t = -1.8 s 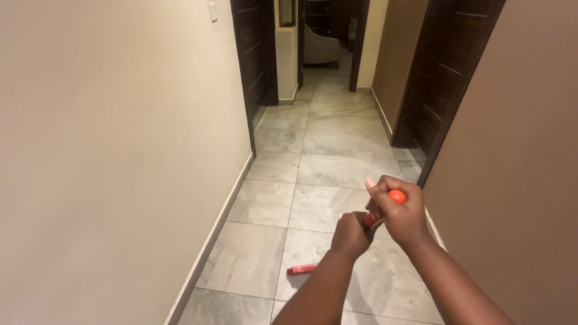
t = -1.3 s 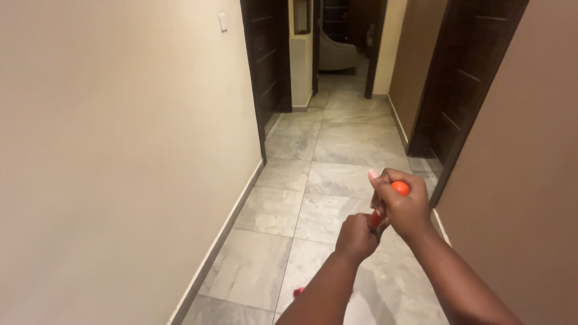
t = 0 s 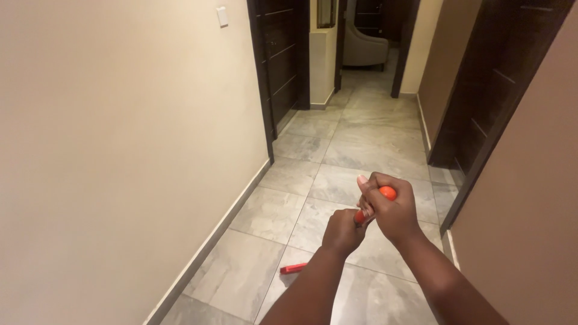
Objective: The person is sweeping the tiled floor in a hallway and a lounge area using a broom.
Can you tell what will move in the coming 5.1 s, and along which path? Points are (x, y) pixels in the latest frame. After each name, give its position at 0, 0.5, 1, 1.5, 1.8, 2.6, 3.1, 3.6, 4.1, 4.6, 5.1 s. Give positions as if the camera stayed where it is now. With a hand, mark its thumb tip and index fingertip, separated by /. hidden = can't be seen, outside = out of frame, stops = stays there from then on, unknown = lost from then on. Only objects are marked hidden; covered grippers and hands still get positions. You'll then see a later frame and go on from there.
red-handled broom: (360, 217) (352, 187) (352, 177) (369, 156) (382, 155) (390, 117) (367, 103) (373, 93) (386, 88) (391, 66) (380, 66)
left hand: (372, 215)/(364, 225) (364, 190)/(359, 199) (364, 181)/(358, 191) (378, 161)/(373, 167) (390, 161)/(382, 169) (401, 124)/(394, 130) (377, 109)/(371, 117) (376, 102)/(374, 106) (388, 100)/(386, 103) (398, 76)/(392, 81) (385, 76)/(382, 79)
right hand: (360, 178)/(374, 204) (350, 151)/(358, 172) (352, 141)/(358, 160) (369, 120)/(378, 137) (385, 120)/(395, 136) (391, 82)/(396, 94) (368, 72)/(372, 85) (375, 66)/(380, 76) (388, 62)/(393, 71) (392, 39)/(396, 49) (381, 41)/(384, 50)

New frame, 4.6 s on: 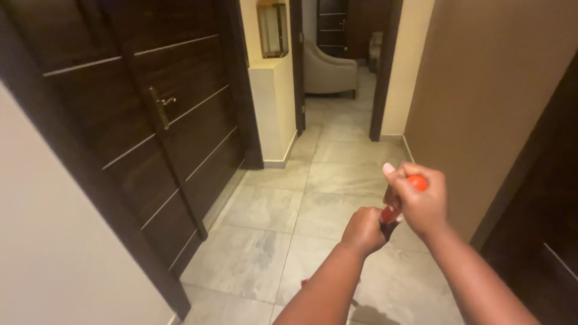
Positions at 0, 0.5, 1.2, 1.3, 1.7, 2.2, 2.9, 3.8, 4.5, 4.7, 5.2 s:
red-handled broom: (387, 215) (359, 186) (360, 152) (358, 152) (365, 133) (349, 117) (354, 98) (355, 85) (341, 71) (344, 65) (344, 55)
left hand: (400, 220)/(389, 226) (369, 194)/(363, 198) (363, 161)/(364, 162) (362, 159)/(365, 161) (365, 145)/(362, 148) (356, 125)/(352, 131) (360, 106)/(357, 110) (360, 96)/(355, 100) (348, 80)/(344, 83) (351, 74)/(346, 78) (350, 65)/(344, 69)
right hand: (388, 169)/(401, 195) (359, 148)/(366, 168) (358, 129)/(366, 139) (359, 131)/(368, 139) (366, 102)/(376, 112) (347, 89)/(351, 98) (352, 71)/(356, 80) (353, 60)/(356, 66) (339, 50)/(343, 57) (341, 43)/(345, 49) (342, 34)/(345, 39)

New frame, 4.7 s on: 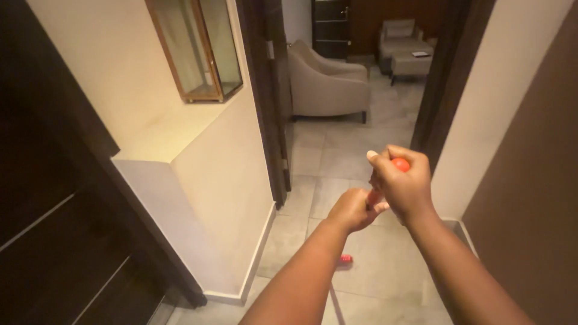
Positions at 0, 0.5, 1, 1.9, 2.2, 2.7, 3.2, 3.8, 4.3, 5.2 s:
red-handled broom: (374, 197) (370, 149) (353, 123) (355, 100) (359, 93) (364, 68) (365, 69) (382, 63) (412, 58) (480, 58)
left hand: (388, 207)/(373, 209) (381, 163)/(366, 168) (365, 134)/(359, 140) (363, 112)/(358, 117) (367, 107)/(359, 110) (374, 85)/(365, 92) (374, 78)/(372, 83) (394, 74)/(393, 75) (422, 72)/(419, 74) (490, 75)/(489, 78)
right hand: (371, 155)/(382, 176) (367, 105)/(375, 122) (348, 85)/(352, 99) (352, 67)/(356, 78) (356, 61)/(360, 70) (361, 35)/(361, 43) (360, 38)/(361, 46) (381, 30)/(380, 37) (412, 29)/(411, 35) (484, 26)/(479, 33)

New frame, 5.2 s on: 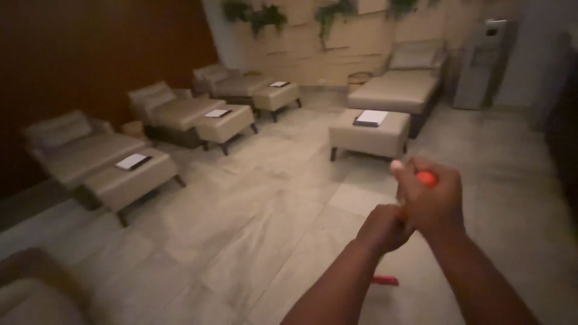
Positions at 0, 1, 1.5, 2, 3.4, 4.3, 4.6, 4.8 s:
red-handled broom: (405, 215) (479, 176) (488, 169) (556, 146) (513, 158) (502, 156) (520, 156) (519, 147)
left hand: (416, 222)/(410, 225) (491, 185)/(483, 191) (507, 186)/(498, 189) (534, 177)/(529, 182) (524, 175)/(523, 178) (519, 170)/(504, 175) (540, 176)/(533, 181) (545, 162)/(535, 173)
right hand: (398, 167)/(403, 186) (470, 143)/(477, 159) (482, 129)/(482, 145) (521, 116)/(520, 133) (516, 119)/(515, 132) (506, 121)/(509, 135) (521, 117)/(526, 132) (520, 103)/(521, 120)

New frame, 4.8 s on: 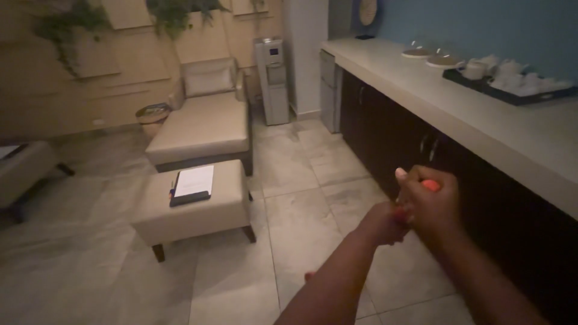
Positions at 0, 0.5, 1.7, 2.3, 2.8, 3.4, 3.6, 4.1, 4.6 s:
red-handled broom: (399, 213) (382, 200) (392, 182) (409, 198) (396, 218) (361, 195) (355, 190) (375, 164) (369, 166)
left hand: (414, 213)/(409, 225) (401, 210)/(405, 207) (391, 209)/(392, 204) (401, 213)/(398, 203) (405, 221)/(403, 218) (368, 194)/(363, 202) (367, 200)/(366, 201) (391, 179)/(390, 181) (368, 184)/(368, 179)
right hand: (398, 172)/(408, 195) (380, 153)/(382, 174) (361, 167)/(365, 188) (389, 182)/(394, 201) (393, 176)/(402, 191) (362, 164)/(369, 181) (351, 158)/(358, 174) (368, 113)/(371, 129) (354, 152)/(359, 164)

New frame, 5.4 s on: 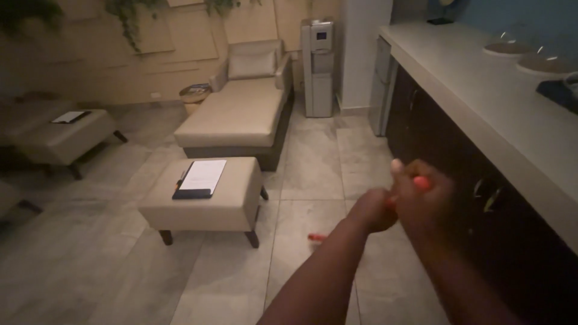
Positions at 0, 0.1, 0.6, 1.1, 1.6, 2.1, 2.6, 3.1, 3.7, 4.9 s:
red-handled broom: (392, 202) (386, 207) (384, 204) (389, 169) (373, 171) (411, 125) (414, 105) (394, 97) (344, 108) (368, 111)
left hand: (400, 209)/(395, 207) (395, 212)/(391, 210) (401, 205)/(402, 208) (408, 182)/(409, 178) (396, 179)/(396, 188) (421, 151)/(422, 150) (402, 142)/(404, 141) (409, 118)/(400, 126) (357, 121)/(354, 128) (379, 125)/(379, 128)
right hand: (396, 165)/(398, 185) (387, 177)/(391, 195) (375, 154)/(385, 172) (385, 125)/(388, 147) (358, 127)/(360, 145) (409, 72)/(409, 88) (396, 84)/(401, 96) (394, 47)/(396, 60) (333, 74)/(336, 85) (364, 77)/(367, 89)

